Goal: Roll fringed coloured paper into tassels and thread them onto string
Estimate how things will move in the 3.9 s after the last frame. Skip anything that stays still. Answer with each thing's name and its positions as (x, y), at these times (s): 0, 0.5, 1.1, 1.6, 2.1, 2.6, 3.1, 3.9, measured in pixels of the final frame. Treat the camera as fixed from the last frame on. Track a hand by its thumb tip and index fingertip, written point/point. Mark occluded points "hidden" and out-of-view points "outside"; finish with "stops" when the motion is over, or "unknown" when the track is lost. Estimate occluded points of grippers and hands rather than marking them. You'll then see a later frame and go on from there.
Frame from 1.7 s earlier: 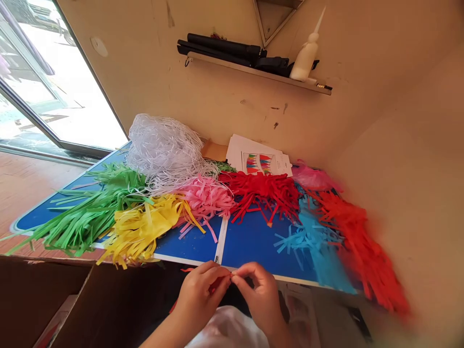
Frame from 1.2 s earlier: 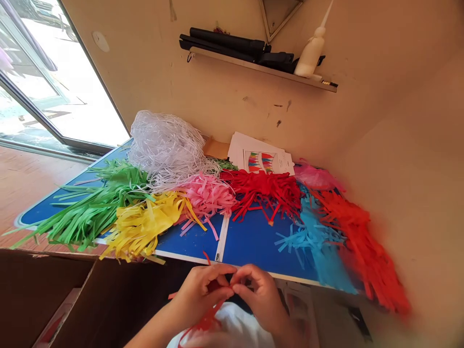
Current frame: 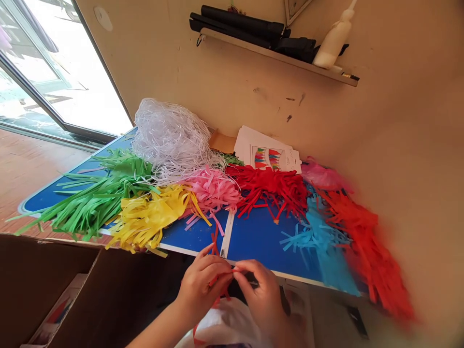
orange-red paper tassel: (216, 290) (210, 289) (219, 281) (223, 264) (260, 307) (195, 287) (234, 309) (230, 304)
white ribbon string: hidden hidden (230, 181) (237, 219) (240, 257) (255, 278) (251, 273) (248, 270)
left hand: (229, 274)/(232, 275) (216, 266)/(213, 274) (231, 268)/(224, 275) (232, 237)/(233, 242) (258, 310)/(255, 313) (218, 262)/(217, 260) (246, 267)/(242, 263) (243, 271)/(239, 267)
right hand: (237, 271)/(233, 270) (222, 204)/(221, 203) (230, 182)/(229, 182) (274, 212)/(265, 225) (264, 256)/(252, 263) (279, 296)/(269, 289) (252, 286)/(242, 299) (252, 276)/(251, 298)

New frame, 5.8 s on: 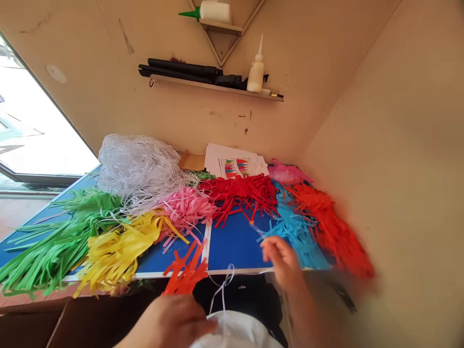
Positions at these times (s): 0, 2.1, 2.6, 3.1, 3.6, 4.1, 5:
orange-red paper tassel: (186, 276) hidden (192, 256) stops
white ribbon string: (226, 280) (270, 267) stops
light blue fringed paper sheet: (290, 220) (323, 168) (224, 238) (212, 223) (234, 227) (224, 232) (233, 231)
left hand: (205, 312)/(214, 310) (213, 266)/(219, 255) (210, 226)/(215, 223) (195, 240)/(207, 232) (222, 235)/(234, 230) (190, 243)/(204, 224) (223, 225)/(218, 231)
right hand: (270, 241)/(264, 248) (324, 171)/(318, 168) (227, 238)/(220, 233) (205, 244)/(201, 232) (258, 233)/(263, 217) (241, 237)/(234, 238) (245, 229)/(246, 233)

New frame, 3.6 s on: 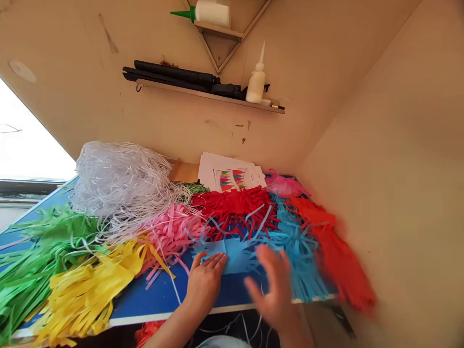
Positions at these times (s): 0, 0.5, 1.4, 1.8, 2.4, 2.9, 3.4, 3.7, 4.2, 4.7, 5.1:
light blue fringed paper sheet: (231, 255) (219, 265) (229, 257) (229, 258) (232, 254) (229, 251) (230, 251) (231, 248) (228, 250) (228, 254) (230, 253)
left hand: (216, 266)/(230, 258) (179, 280)/(195, 256) (217, 250)/(211, 256) (217, 249)/(211, 254) (221, 268)/(225, 258) (219, 251)/(216, 255) (221, 245)/(214, 251) (220, 250)/(223, 249) (221, 252)/(223, 253) (215, 255)/(212, 259) (215, 256)/(220, 255)
right hand: (257, 266)/(263, 247) (238, 271)/(230, 272) (242, 252)/(243, 258) (242, 252)/(243, 256) (245, 265)/(236, 255) (240, 248)/(242, 252) (241, 247)/(244, 251) (240, 246)/(240, 244) (234, 253)/(234, 253) (242, 250)/(243, 253) (239, 251)/(238, 250)

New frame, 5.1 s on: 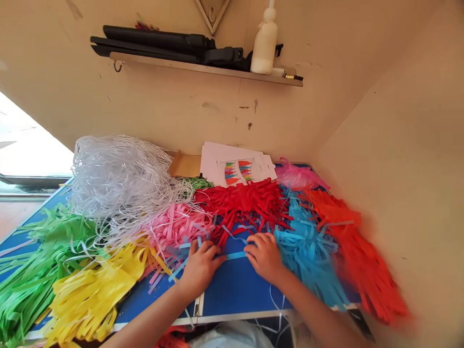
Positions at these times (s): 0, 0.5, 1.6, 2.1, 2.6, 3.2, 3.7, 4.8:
light blue fringed paper sheet: (235, 255) (232, 254) (238, 256) (246, 313) (235, 311) (219, 306) (220, 305) (217, 301)
left hand: (220, 258)/(225, 256) (228, 256)/(230, 258) (232, 257)/(234, 259) (226, 279)/(236, 276) (232, 285)/(236, 282) (227, 272)/(227, 274) (231, 274)/(230, 279) (230, 283)/(234, 282)
right hand: (245, 253)/(244, 251) (238, 255)/(237, 256) (244, 256)/(244, 260) (234, 283)/(235, 290) (237, 272)/(238, 269) (268, 237)/(263, 237) (271, 238)/(265, 237) (236, 277)/(236, 274)

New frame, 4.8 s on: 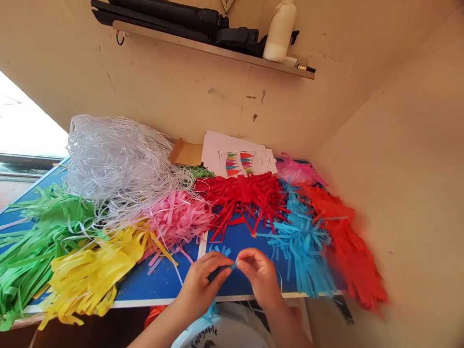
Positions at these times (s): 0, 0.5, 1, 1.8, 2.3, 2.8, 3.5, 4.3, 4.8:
white ribbon string: (280, 282) (280, 282) (280, 282) (274, 274) (233, 273) (245, 259) (230, 265) (229, 271) (266, 288)
light blue fringed paper sheet: (218, 282) (219, 284) (221, 282) (213, 304) (208, 313) (213, 326) (210, 302) (208, 312) (207, 315)
left hand: (230, 267)/(234, 266) (232, 270)/(233, 271) (234, 274)/(235, 276) (220, 266)/(214, 268) (227, 260)/(224, 266) (242, 285)/(237, 294) (222, 262)/(220, 259) (228, 275)/(221, 273) (215, 322)/(206, 337)
right hand: (236, 262)/(236, 259) (241, 263)/(242, 271) (242, 269)/(239, 276) (277, 262)/(275, 268) (236, 273)/(237, 276) (252, 241)/(246, 243) (235, 273)/(223, 282) (227, 274)/(224, 277) (297, 230)/(293, 232)

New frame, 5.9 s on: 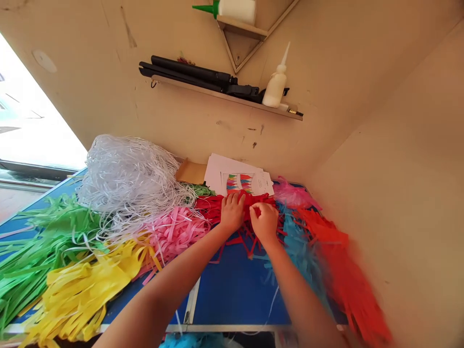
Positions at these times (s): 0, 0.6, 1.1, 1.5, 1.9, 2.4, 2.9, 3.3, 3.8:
dark red fringed paper sheet: (246, 207) (235, 224) (233, 254) (225, 267) (230, 274) (227, 269) (223, 267) (222, 265) (230, 265)
left hand: (244, 209)/(246, 195) (217, 237)/(226, 234) (225, 275)/(232, 271) (193, 253)/(203, 249) (223, 308)/(234, 281) (216, 271)/(214, 280) (211, 260)/(208, 265) (210, 260)/(209, 262) (217, 279)/(221, 267)
right hand: (251, 208)/(249, 209) (230, 245)/(224, 225) (267, 272)/(277, 254) (245, 278)/(230, 267) (235, 292)/(225, 279) (239, 266)/(238, 271) (233, 256)/(236, 260) (232, 254)/(236, 256) (237, 271)/(235, 273)

